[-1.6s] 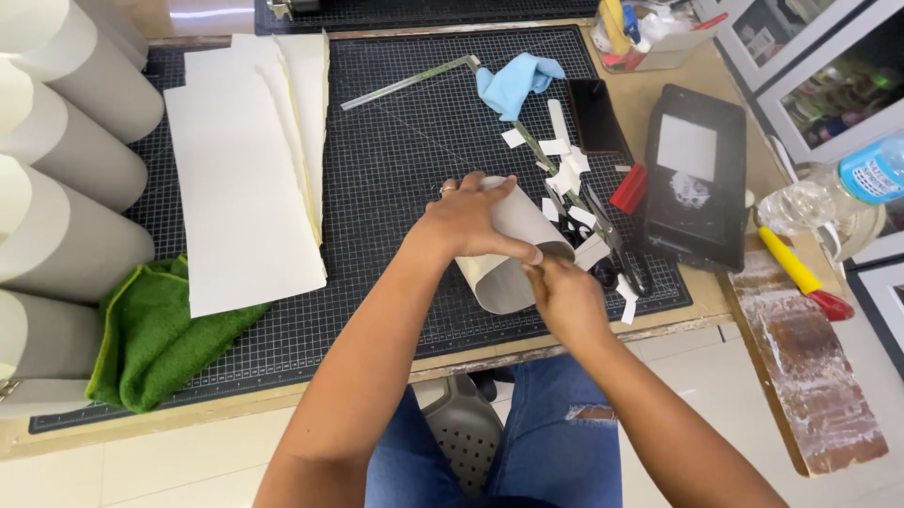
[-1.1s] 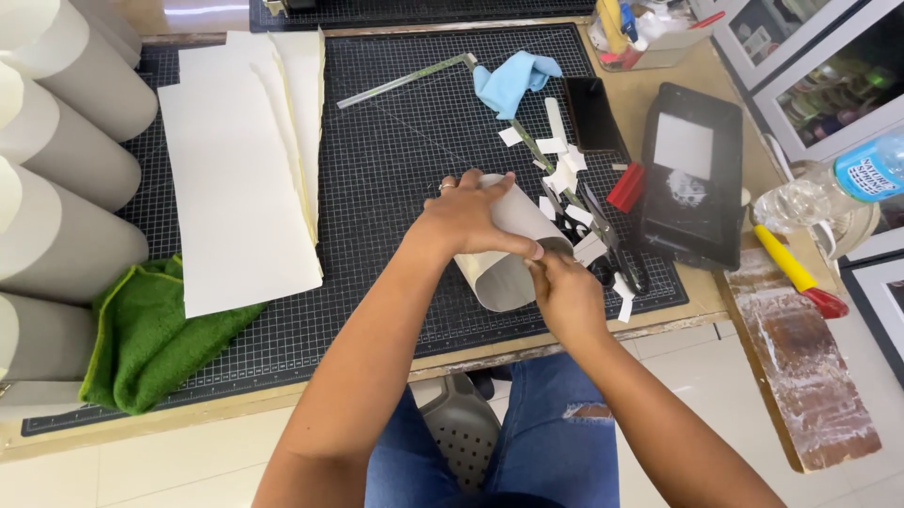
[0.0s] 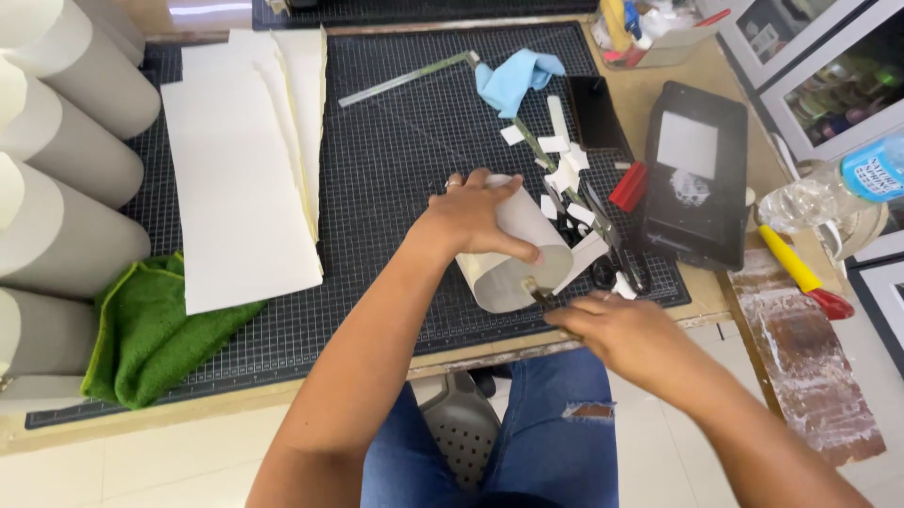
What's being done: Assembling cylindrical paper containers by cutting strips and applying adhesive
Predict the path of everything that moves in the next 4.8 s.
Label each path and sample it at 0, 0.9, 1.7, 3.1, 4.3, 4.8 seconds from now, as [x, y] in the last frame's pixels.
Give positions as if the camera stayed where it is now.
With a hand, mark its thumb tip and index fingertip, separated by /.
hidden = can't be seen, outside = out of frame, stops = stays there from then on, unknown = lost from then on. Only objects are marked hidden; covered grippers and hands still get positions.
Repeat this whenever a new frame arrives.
small glue brush: [554, 309] [734, 198] [639, 275] [530, 269] [563, 314] [535, 283]
left hand: [544, 254]/[517, 178] [527, 245]/[510, 169] [536, 238]/[513, 165] [550, 249]/[520, 176] stops
right hand: [569, 325]/[550, 314] [741, 202]/[735, 190] [690, 308]/[674, 285] [544, 294]/[527, 282] [582, 328]/[557, 313] [553, 309]/[535, 294]

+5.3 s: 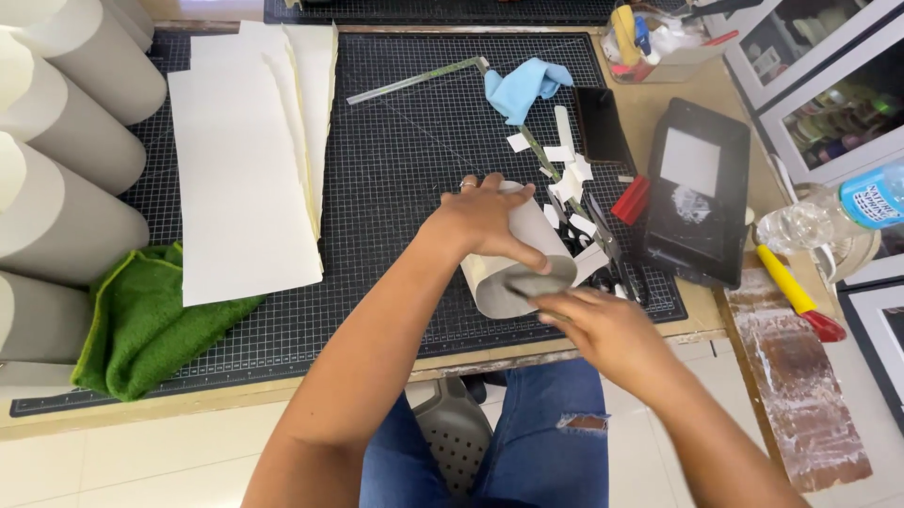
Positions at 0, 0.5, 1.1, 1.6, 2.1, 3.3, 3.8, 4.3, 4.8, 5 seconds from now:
gray cardboard cylinder: [514, 253] [512, 252] [509, 251] [506, 254] [500, 251] [490, 249] [487, 251] [480, 249] [475, 249] [471, 248]
small glue brush: [534, 298] [526, 283] [508, 284] [501, 291] [510, 308] [491, 283] [485, 292] [499, 279] [478, 276] [482, 266]
left hand: [550, 270]/[530, 192] [545, 271]/[527, 192] [534, 271]/[518, 191] [520, 274]/[512, 192] [512, 274]/[506, 191] [489, 279]/[488, 191] [478, 279]/[479, 188] [470, 278]/[470, 186] [458, 279]/[460, 187] [453, 276]/[454, 185]
right hand: [551, 321]/[533, 304] [540, 312]/[525, 289] [516, 306]/[504, 288] [516, 314]/[502, 296] [525, 324]/[507, 308] [492, 298]/[483, 281] [500, 307]/[489, 292] [497, 288]/[486, 272] [475, 281]/[466, 268] [478, 272]/[471, 261]

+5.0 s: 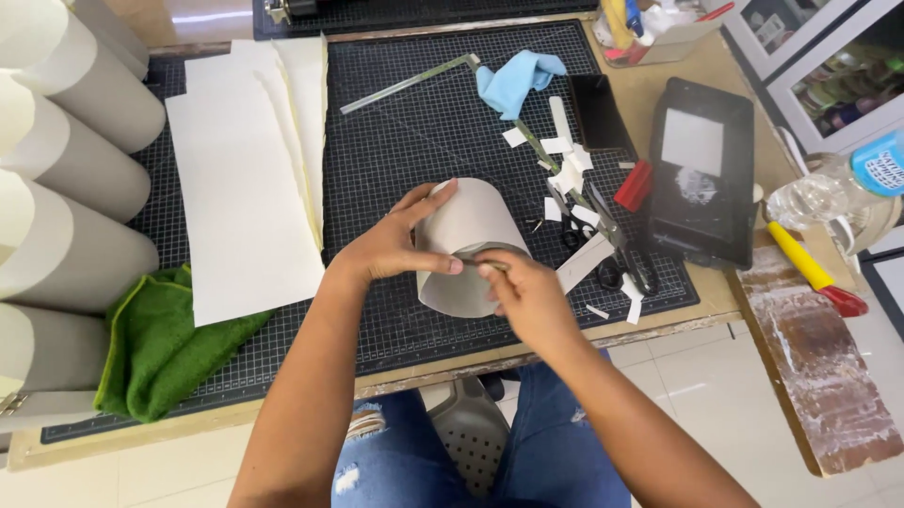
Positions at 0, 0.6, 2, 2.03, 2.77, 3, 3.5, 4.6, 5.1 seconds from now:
gray cardboard cylinder: [470, 247] [460, 242] [456, 242] [456, 244] [462, 245] [465, 248] [472, 249] [484, 253] [494, 252]
small glue brush: [483, 264] [470, 263] [481, 291] [476, 283] [460, 290] [490, 292] [478, 290] [521, 333] [525, 311]
left hand: [453, 277]/[450, 185] [440, 272]/[433, 185] [431, 271]/[419, 188] [431, 272]/[419, 188] [437, 279]/[425, 189] [443, 283]/[430, 191] [454, 290]/[443, 194] [472, 291]/[465, 194] [485, 293]/[474, 195]
right hand: [480, 271]/[472, 260] [476, 272]/[463, 261] [487, 302]/[470, 283] [488, 296]/[473, 275] [473, 308]/[461, 290] [505, 308]/[489, 290] [494, 311]/[476, 289] [539, 351]/[520, 332] [548, 313]/[537, 305]

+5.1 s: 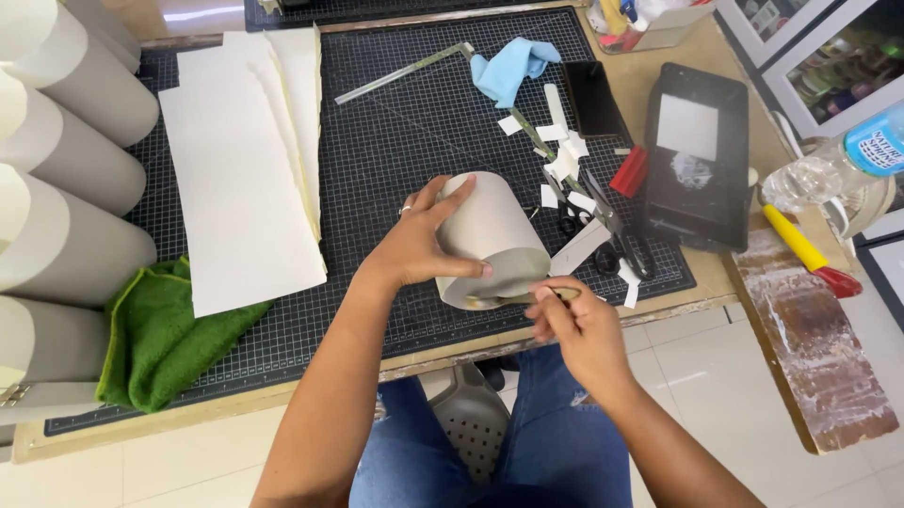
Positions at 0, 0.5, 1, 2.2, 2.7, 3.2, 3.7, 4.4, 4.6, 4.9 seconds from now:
gray cardboard cylinder: [490, 240] [496, 241] [497, 239] [500, 217] [506, 215] [508, 216] [509, 212] [484, 219] stops
small glue brush: [523, 298] [547, 289] [553, 315] [511, 232] [520, 226] [542, 209] [508, 236] [478, 237] [466, 239] [463, 239]
left hand: [482, 281]/[470, 185] [495, 278]/[480, 184] [496, 264]/[475, 178] [505, 221]/[470, 160] [528, 205]/[480, 157] [538, 197]/[483, 153] [533, 200]/[482, 153] [473, 232]/[456, 164] [468, 230]/[452, 163] [458, 225]/[443, 164]
right hand: [545, 299]/[534, 292] [552, 297]/[547, 289] [559, 326]/[544, 311] [509, 239]/[503, 233] [518, 232]/[514, 221] [537, 220]/[534, 213] [508, 240]/[500, 233] [478, 242]/[476, 236] [471, 245]/[468, 239] [471, 246]/[465, 238]

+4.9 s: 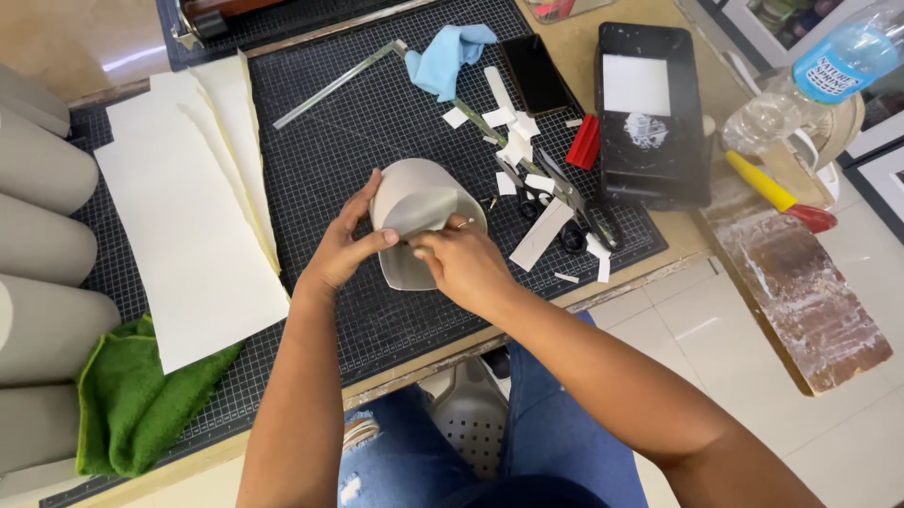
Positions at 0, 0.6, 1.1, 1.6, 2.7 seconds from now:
small glue brush: [411, 244] [417, 243] [445, 271] [433, 284] [503, 317]
left hand: [400, 233]/[378, 170] [399, 241]/[373, 174] [393, 260]/[366, 185] [402, 274]/[366, 191] [410, 262]/[370, 188]
right hand: [420, 250]/[414, 243] [416, 249]/[414, 242] [457, 280]/[440, 270] [450, 301]/[436, 289] [541, 324]/[514, 309]

